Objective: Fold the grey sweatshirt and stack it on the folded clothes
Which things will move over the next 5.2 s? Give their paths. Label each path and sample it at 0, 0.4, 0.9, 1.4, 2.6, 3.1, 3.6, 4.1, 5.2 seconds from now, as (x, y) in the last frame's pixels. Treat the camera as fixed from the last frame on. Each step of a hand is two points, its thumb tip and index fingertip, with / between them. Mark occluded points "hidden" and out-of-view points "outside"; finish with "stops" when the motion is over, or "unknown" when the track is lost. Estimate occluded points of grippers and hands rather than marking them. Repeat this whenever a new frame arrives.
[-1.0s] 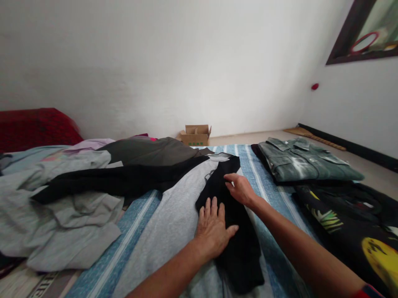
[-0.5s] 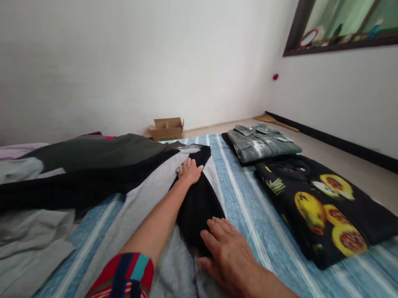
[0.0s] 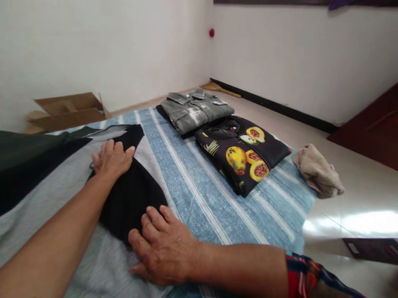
grey sweatshirt with black sleeves: (84, 207) (82, 202) (79, 212) (83, 216) (74, 217) (75, 217) (72, 223) (65, 238) (71, 247)
left hand: (131, 148)/(122, 148) (140, 150)/(130, 153) (151, 160)/(138, 156) unknown
right hand: (126, 275)/(132, 231) (125, 269)/(137, 230) (129, 271)/(139, 234) (130, 270)/(140, 237) (128, 272)/(138, 238) (128, 275)/(138, 240) (128, 275)/(136, 238) (125, 282)/(126, 243) (141, 269)/(132, 259)

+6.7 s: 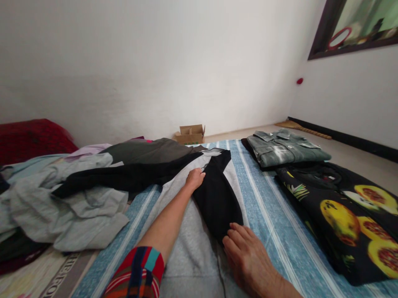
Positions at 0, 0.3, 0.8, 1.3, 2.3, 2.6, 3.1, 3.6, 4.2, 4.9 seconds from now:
grey sweatshirt with black sleeves: (190, 209) (191, 206) (191, 203) (191, 201) (191, 201) (191, 200) (191, 201) (189, 206) (189, 208) (187, 213)
left hand: (204, 174)/(202, 176) (204, 174)/(202, 175) (216, 167)/(215, 165) (221, 166)/(216, 162) (221, 166)/(217, 162) (221, 165)/(216, 161) (229, 188)/(220, 179) (230, 199)/(221, 186) (230, 207)/(221, 193) (231, 208)/(222, 194)
right hand: (233, 247)/(224, 246) (228, 249)/(219, 245) (216, 255)/(215, 237) (211, 259)/(213, 238) (211, 256)/(213, 238) (211, 257)/(212, 238) (212, 258)/(211, 238) (213, 260)/(212, 241) (215, 259)/(213, 241) (221, 258)/(215, 245)

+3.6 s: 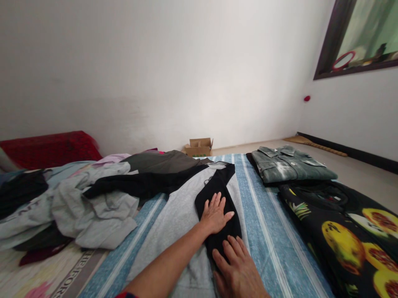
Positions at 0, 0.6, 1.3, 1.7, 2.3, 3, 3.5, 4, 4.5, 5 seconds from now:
grey sweatshirt with black sleeves: (193, 215) (193, 217) (191, 221) (191, 223) (191, 225) (190, 227) (190, 228) (191, 228) (192, 225) (191, 223)
left hand: (233, 212)/(225, 198) (232, 221)/(225, 205) (233, 221)/(225, 206) (233, 222)/(222, 206) (224, 220)/(219, 209) (210, 228)/(207, 218) (164, 257)/(164, 243) (164, 256)/(166, 243) (210, 258)/(218, 240) (210, 246)/(218, 236)
right hand: (211, 272)/(212, 252) (213, 272)/(213, 252) (219, 271)/(214, 257) (221, 272)/(215, 258) (222, 272)/(216, 259) (223, 273)/(217, 259) (224, 274)/(218, 259) (224, 274)/(220, 255) (227, 268)/(223, 251) (230, 258)/(228, 242)

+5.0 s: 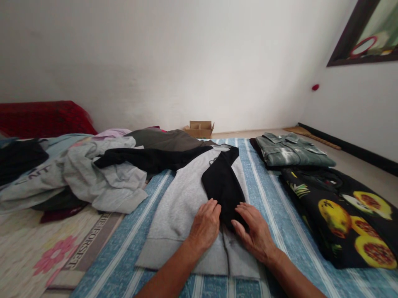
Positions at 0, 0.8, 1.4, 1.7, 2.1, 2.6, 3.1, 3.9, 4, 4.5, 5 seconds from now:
left hand: (216, 214)/(222, 207) (214, 212)/(220, 208) (216, 213)/(222, 205) (219, 214)/(229, 209) (219, 211)/(228, 210) (217, 220)/(229, 209) (221, 217)/(228, 212) (220, 219)/(228, 210) (220, 221)/(227, 211) (229, 229)/(230, 214) (241, 243)/(233, 214)
right hand: (236, 223)/(234, 211) (243, 197)/(242, 202) (244, 197)/(243, 202) (244, 196)/(244, 203) (245, 195)/(243, 203) (244, 198)/(243, 198) (249, 206)/(234, 201) (249, 206)/(237, 201) (249, 205)/(237, 201) (241, 201)/(238, 201) (245, 201)/(238, 200)

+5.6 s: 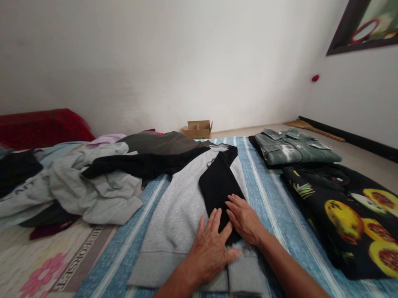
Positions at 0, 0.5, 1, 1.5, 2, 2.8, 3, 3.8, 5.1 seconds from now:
grey sweatshirt with black sleeves: (196, 199) (195, 197) (195, 194) stops
left hand: (239, 254)/(234, 220) (225, 241)/(226, 220) (222, 220)/(222, 217) (223, 168)/(223, 163) (230, 163)/(224, 159) (231, 162)/(224, 157) (231, 162)/(224, 157) (230, 161)/(223, 156) (221, 179)/(216, 171)
right hand: (229, 211)/(224, 203) (226, 213)/(223, 202) (229, 212)/(222, 202) (225, 214)/(220, 203) (224, 221)/(220, 205) (218, 222)/(219, 204) (217, 222)/(219, 203) (217, 220)/(218, 202) (221, 217)/(221, 202)

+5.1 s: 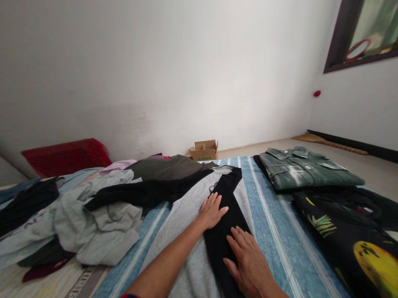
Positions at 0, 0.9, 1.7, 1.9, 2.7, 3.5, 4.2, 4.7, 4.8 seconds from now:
grey sweatshirt with black sleeves: (197, 223) (199, 222) (199, 228) (199, 228) (198, 233) stops
left hand: (226, 207)/(221, 196) (239, 193)/(233, 185) (241, 189)/(233, 182) (241, 189)/(233, 182) (230, 212)/(220, 200) unknown
right hand: (226, 260)/(226, 238) (226, 261)/(226, 238) (230, 264)/(228, 243) stops

